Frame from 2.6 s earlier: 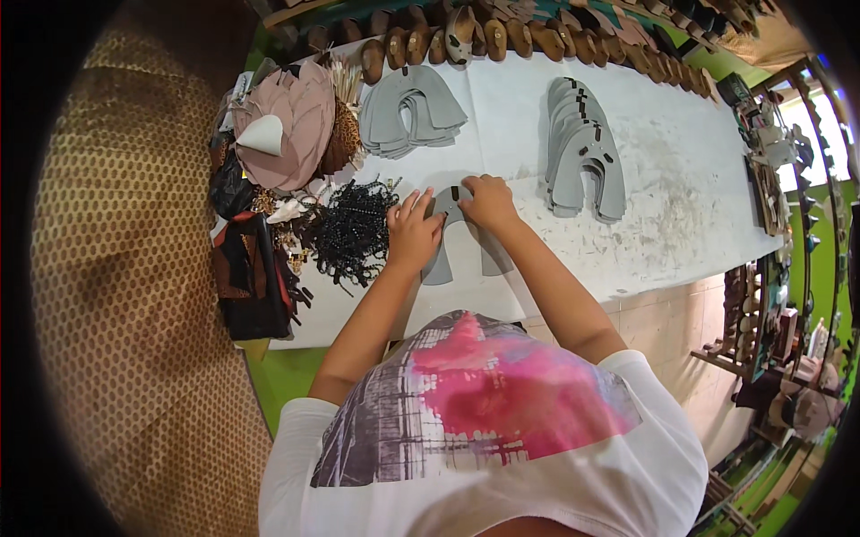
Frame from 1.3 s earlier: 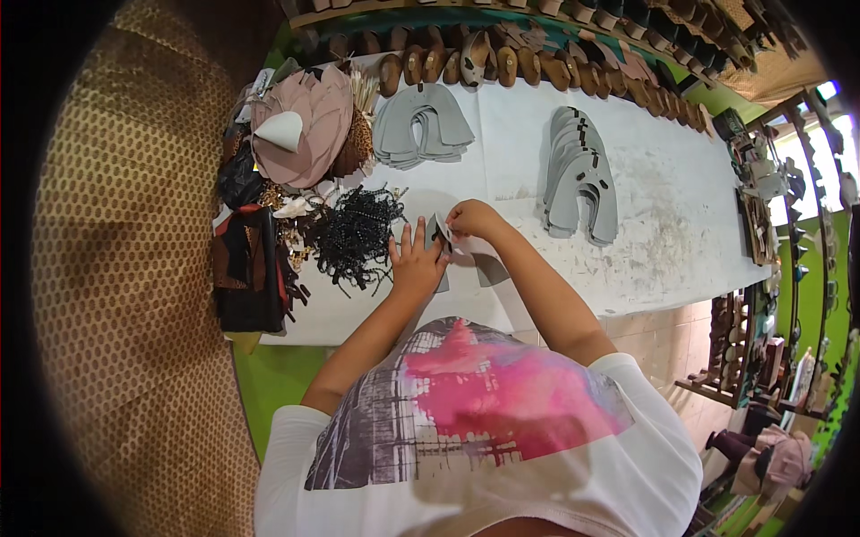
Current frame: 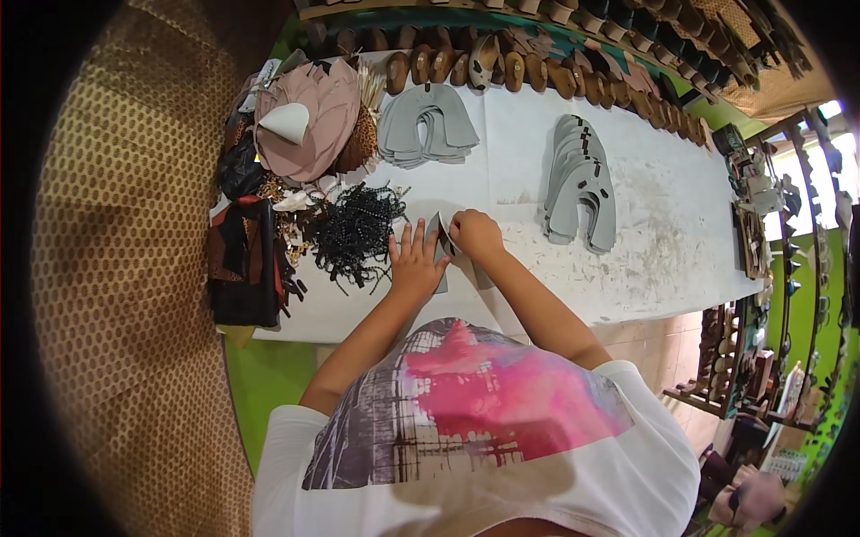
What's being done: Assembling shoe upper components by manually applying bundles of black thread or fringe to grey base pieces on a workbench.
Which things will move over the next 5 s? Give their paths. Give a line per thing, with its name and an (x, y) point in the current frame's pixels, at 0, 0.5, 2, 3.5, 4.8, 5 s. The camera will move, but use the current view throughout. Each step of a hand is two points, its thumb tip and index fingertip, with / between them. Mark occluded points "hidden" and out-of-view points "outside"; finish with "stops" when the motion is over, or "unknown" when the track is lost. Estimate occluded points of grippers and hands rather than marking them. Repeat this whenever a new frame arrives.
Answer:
grey U-shaped shoe upper with dark tabs: (442, 230) (453, 223) (446, 227) (459, 224) stops
left hand: (447, 259)/(435, 229) (447, 258)/(443, 229) (450, 259)/(437, 223) (436, 247)/(425, 223) (451, 254)/(453, 229) (456, 256)/(452, 229)
right hand: (456, 226)/(459, 227) (458, 201)/(466, 219) (457, 219)/(461, 221) (481, 232)/(487, 233) (472, 258)/(476, 233) (473, 256)/(476, 230)

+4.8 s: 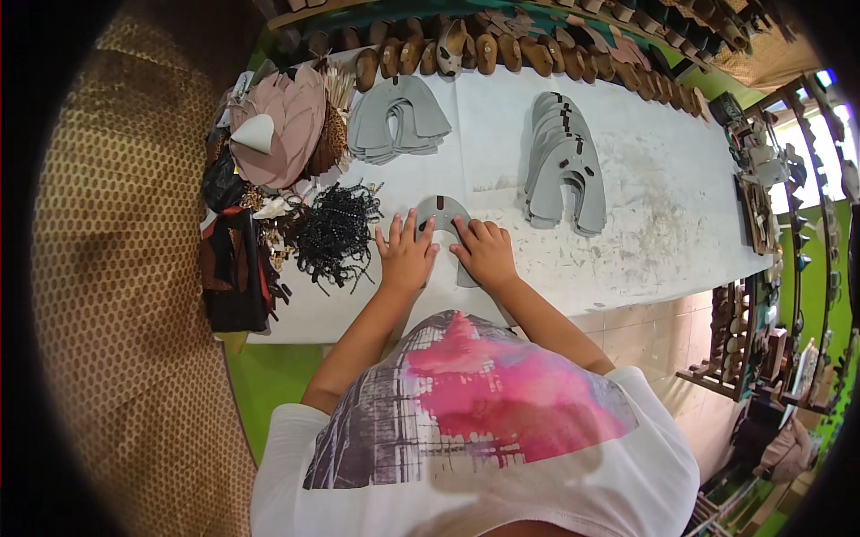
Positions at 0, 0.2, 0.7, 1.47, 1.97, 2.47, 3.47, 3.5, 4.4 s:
grey U-shaped shoe upper with dark tabs: (441, 216) (442, 216) (441, 216) (442, 216) (506, 198) (574, 164) stops
left hand: (433, 246)/(433, 221) (438, 248)/(432, 221) (433, 273)/(413, 237) (417, 246)/(412, 232) (470, 218)/(465, 216) (539, 181)/(528, 167) (532, 183)/(532, 160) (522, 182)/(521, 163) (363, 147)/(363, 151)
right hand: (453, 249)/(456, 223) (455, 247)/(456, 219) (457, 270)/(468, 239) (469, 236)/(471, 232) (526, 219)/(526, 204) (591, 188)/(600, 170) (572, 178)/(580, 155) (569, 176)/(577, 153) (446, 141)/(437, 132)

